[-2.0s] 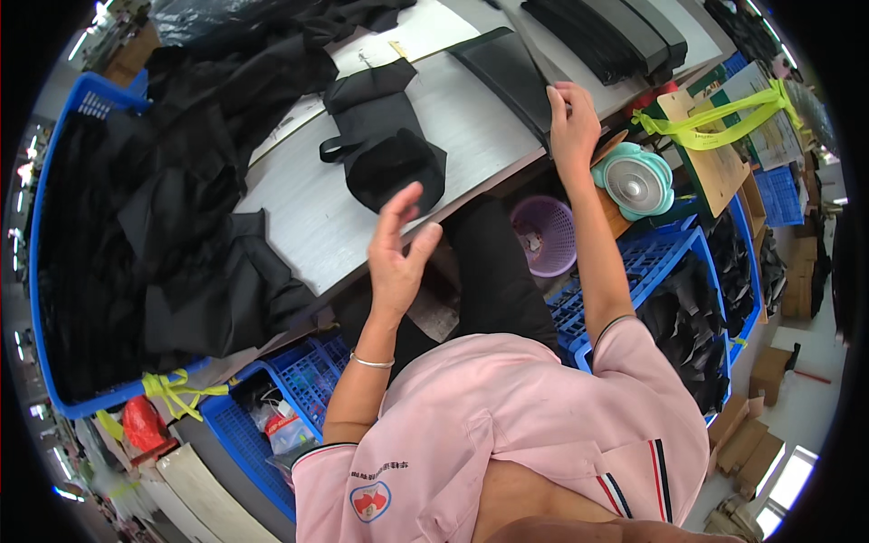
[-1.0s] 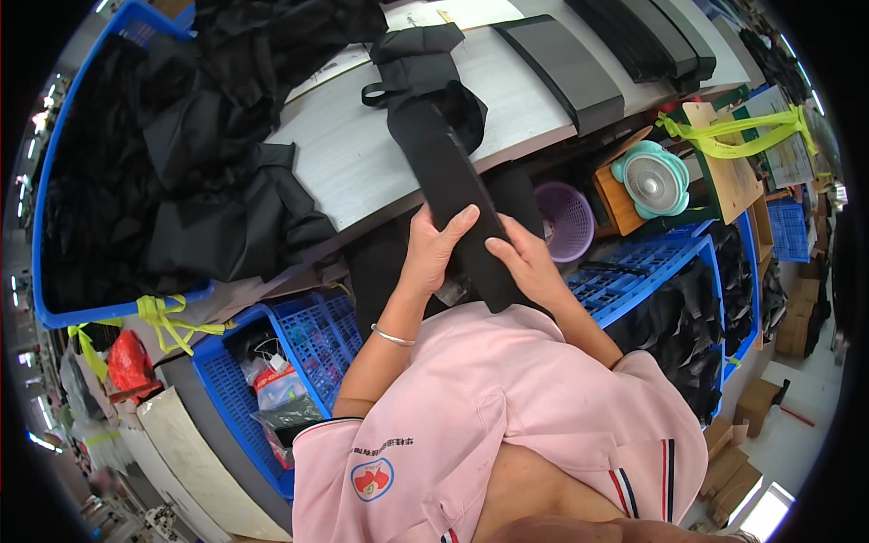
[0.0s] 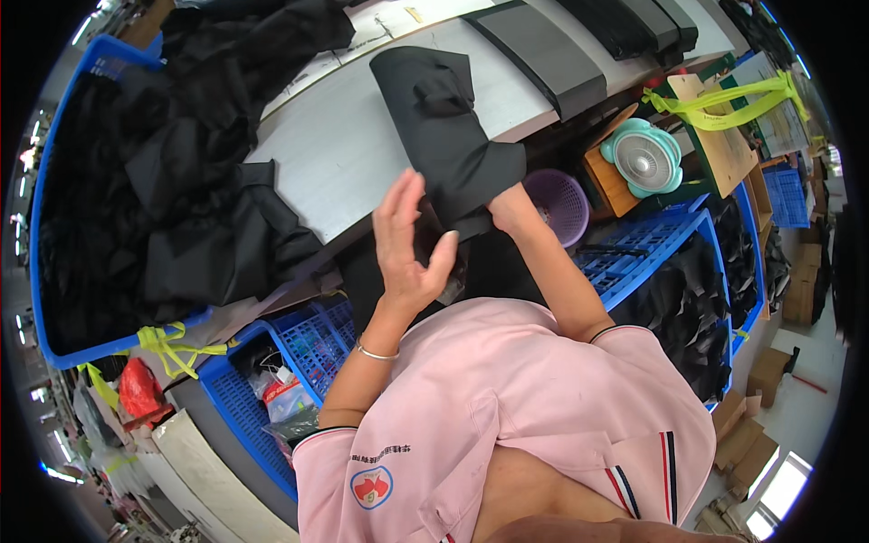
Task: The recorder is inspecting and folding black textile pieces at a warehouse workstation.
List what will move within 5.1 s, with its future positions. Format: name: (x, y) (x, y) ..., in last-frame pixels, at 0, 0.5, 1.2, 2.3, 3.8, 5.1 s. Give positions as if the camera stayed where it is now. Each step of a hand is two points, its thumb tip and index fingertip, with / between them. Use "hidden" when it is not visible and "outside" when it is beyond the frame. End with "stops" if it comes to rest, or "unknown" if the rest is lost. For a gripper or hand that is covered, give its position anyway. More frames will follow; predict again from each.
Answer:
black fabric pouch with loop: (443, 133) (452, 128) (450, 127) (399, 134) (508, 226) hidden
left hand: (444, 235)/(418, 177) (439, 206)/(434, 164) (451, 213)/(440, 171) (447, 222)/(444, 210) (464, 219)/(468, 214) (268, 299)/(256, 293)
right hand: (461, 162)/(454, 151) (474, 156)/(462, 144) (474, 155)/(457, 145) (405, 207)/(409, 201) (522, 219)/(538, 198) (327, 253)/(308, 244)

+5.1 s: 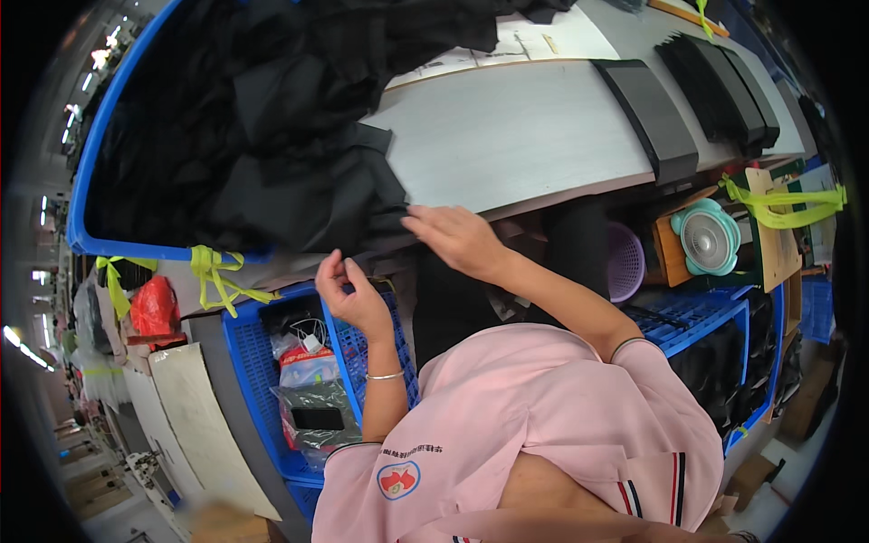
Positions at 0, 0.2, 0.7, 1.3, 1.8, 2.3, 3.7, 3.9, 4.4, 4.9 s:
black fabric pouch with loop: (364, 187) (369, 179) (519, 120) (557, 139) (604, 213) (530, 194) (546, 280) (514, 264) (500, 264) (517, 244)
left hand: (348, 263)/(337, 252) (369, 255)/(354, 240) (414, 209)/(401, 195) (541, 191)/(552, 174) (603, 308)/(615, 299) (505, 137)/(509, 136) (545, 298)/(560, 259) (574, 216)/(558, 161) (529, 243)/(522, 208) (529, 242)/(523, 215)
right hand: (427, 237)/(413, 222) (413, 230)/(395, 215) (533, 178)/(527, 171) (549, 221)/(555, 215) (561, 139)/(556, 130) (525, 232)/(516, 210) (506, 279)/(498, 269) (495, 293)/(490, 275) (548, 248)/(544, 248) (592, 186)/(584, 172)

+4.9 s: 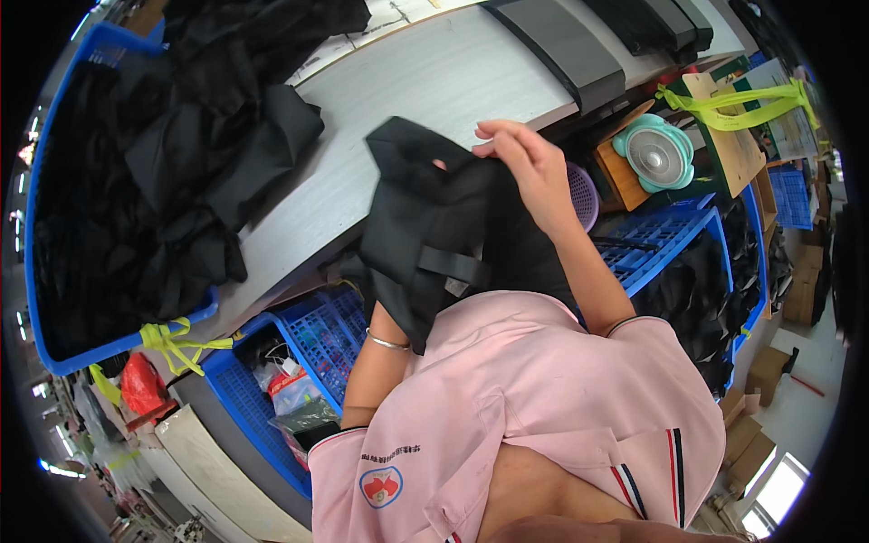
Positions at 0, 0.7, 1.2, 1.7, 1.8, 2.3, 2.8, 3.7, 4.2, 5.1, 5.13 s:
black fabric pouch with loop: (428, 228) (401, 130) (400, 104) (418, 97) (416, 107) (412, 99) (411, 107) (411, 107) (411, 107) (466, 122) (461, 123)
gray and black insert panel: hidden hidden hidden hidden hidden hidden (560, 38) (384, 180) (383, 226) hidden hidden
left hand: (444, 219)/(433, 191) (365, 178)/(371, 159) (338, 119)/(336, 111) (428, 132)/(430, 125) (411, 133)/(408, 124) (358, 139)/(360, 131) (372, 147)/(341, 130) (409, 225)/(410, 169) (392, 220)/(389, 200) (498, 225)/(523, 210) (486, 221)/(511, 198)
right hand: (493, 141)/(483, 127) (489, 74)/(485, 80) (447, 129)/(434, 129) (448, 129)/(452, 105) (444, 124)/(440, 109) (478, 108)/(479, 93) (560, 60)/(570, 54) (462, 233)/(458, 237) (454, 238)/(457, 214) (473, 192)/(468, 183) (474, 184)/(470, 171)

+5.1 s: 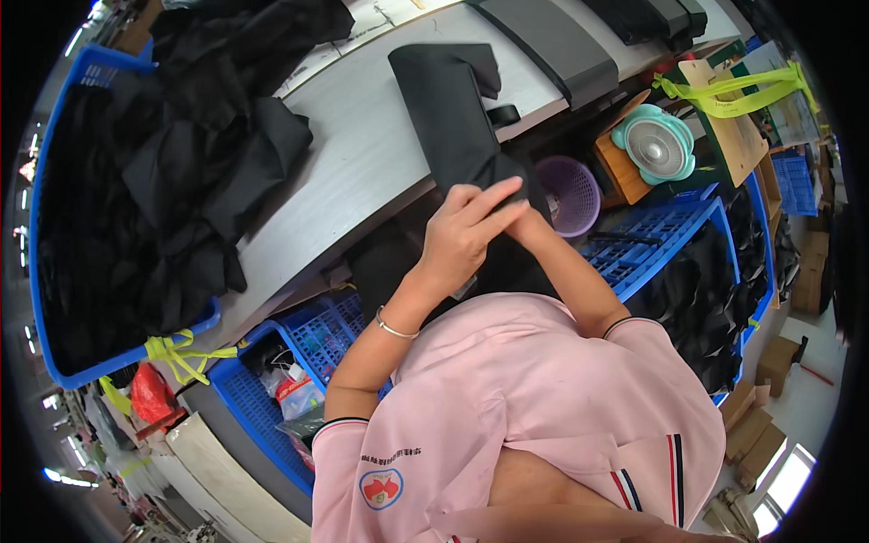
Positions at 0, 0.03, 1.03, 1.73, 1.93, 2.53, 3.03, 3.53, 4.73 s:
black fabric pouch with loop: (455, 122) (450, 124) (459, 127) (445, 119) (453, 104) (455, 109) (451, 124) (444, 147) (766, 360)
gray and black insert panel: hidden hidden (482, 222) (469, 210) (451, 197) hidden hidden hidden hidden
left hand: (488, 227)/(513, 210) (476, 223)/(499, 199) (459, 220)/(452, 177) (455, 217)/(430, 166) (440, 198)/(406, 158) (428, 207)/(434, 193) (422, 202)/(420, 197) (419, 197)/(420, 181) (378, 201)/(377, 189)
right hand: (465, 193)/(459, 184) (465, 185)/(460, 172) (494, 152)/(471, 148) (479, 139)/(450, 134) (468, 126)/(450, 123) (431, 195)/(425, 179) (432, 197)/(430, 183) (448, 246)/(437, 224) (739, 386)/(736, 387)

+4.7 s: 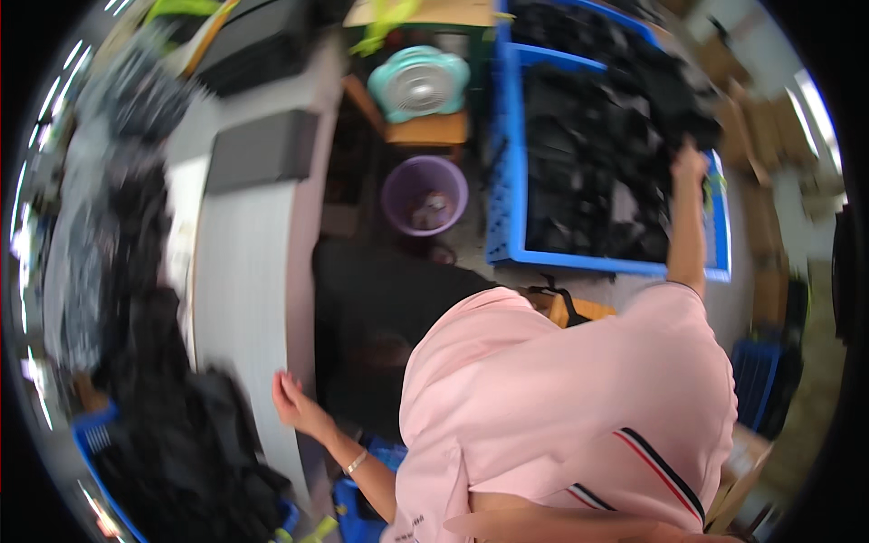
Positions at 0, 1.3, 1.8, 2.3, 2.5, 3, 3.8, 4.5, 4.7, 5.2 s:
black fabric pouch with loop: hidden (251, 360) (267, 330) (268, 303) (279, 298) (285, 306) (294, 367) (355, 364) (336, 341) (296, 412)
left hand: (285, 374)/(280, 367) (299, 361)/(283, 355) (334, 354)/(324, 359) (309, 357)/(286, 349) (344, 352)/(334, 331) (278, 343)/(277, 339) (257, 371)/(265, 374) (309, 386)/(315, 360) (325, 371)/(315, 353) (321, 399)/(288, 388)
right hand: (682, 140)/(683, 144) (323, 366)/(313, 365) (301, 372)/(285, 370) (252, 344)/(235, 337) (257, 321)/(240, 312) (274, 334)/(272, 322) (289, 359)/(257, 330) (272, 374)/(283, 373) (347, 393)/(347, 390) (288, 342)/(284, 329)

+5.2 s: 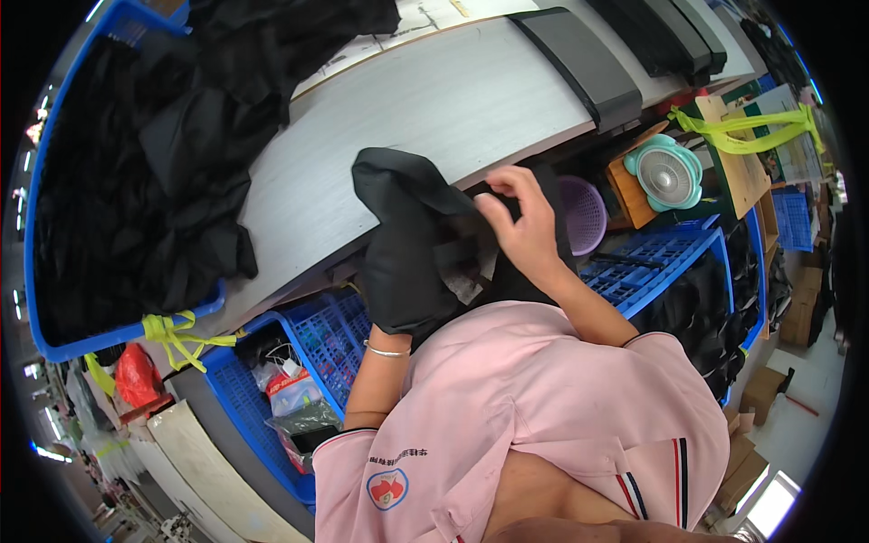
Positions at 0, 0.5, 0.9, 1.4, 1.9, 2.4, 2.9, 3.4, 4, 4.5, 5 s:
black fabric pouch with loop: (405, 242) (426, 250) (414, 223) (403, 148) (404, 114) (443, 86) (446, 89) (444, 95) (444, 95) (444, 95) (475, 96)
gray and black insert panel: hidden hidden hidden hidden hidden hidden hidden (589, 44) (443, 196) (499, 206) (524, 219)
left hand: (427, 256)/(416, 215) (422, 256)/(408, 223) (434, 211)/(424, 183) (365, 197)/(382, 180) (365, 173)/(338, 154) (408, 145)/(400, 134) (404, 133)/(414, 116) (426, 183)/(417, 157) (474, 225)/(475, 179) (475, 206)/(450, 180) (484, 185)/(504, 166)
right hand: (486, 195)/(494, 183) (473, 173)/(459, 184) (478, 180)/(481, 142) (491, 88)/(490, 87) (464, 147)/(474, 137) (444, 158)/(452, 139) (513, 116)/(520, 97) (598, 73)/(603, 74) (518, 248)/(513, 241) (537, 246)/(530, 222) (511, 216)/(508, 190)

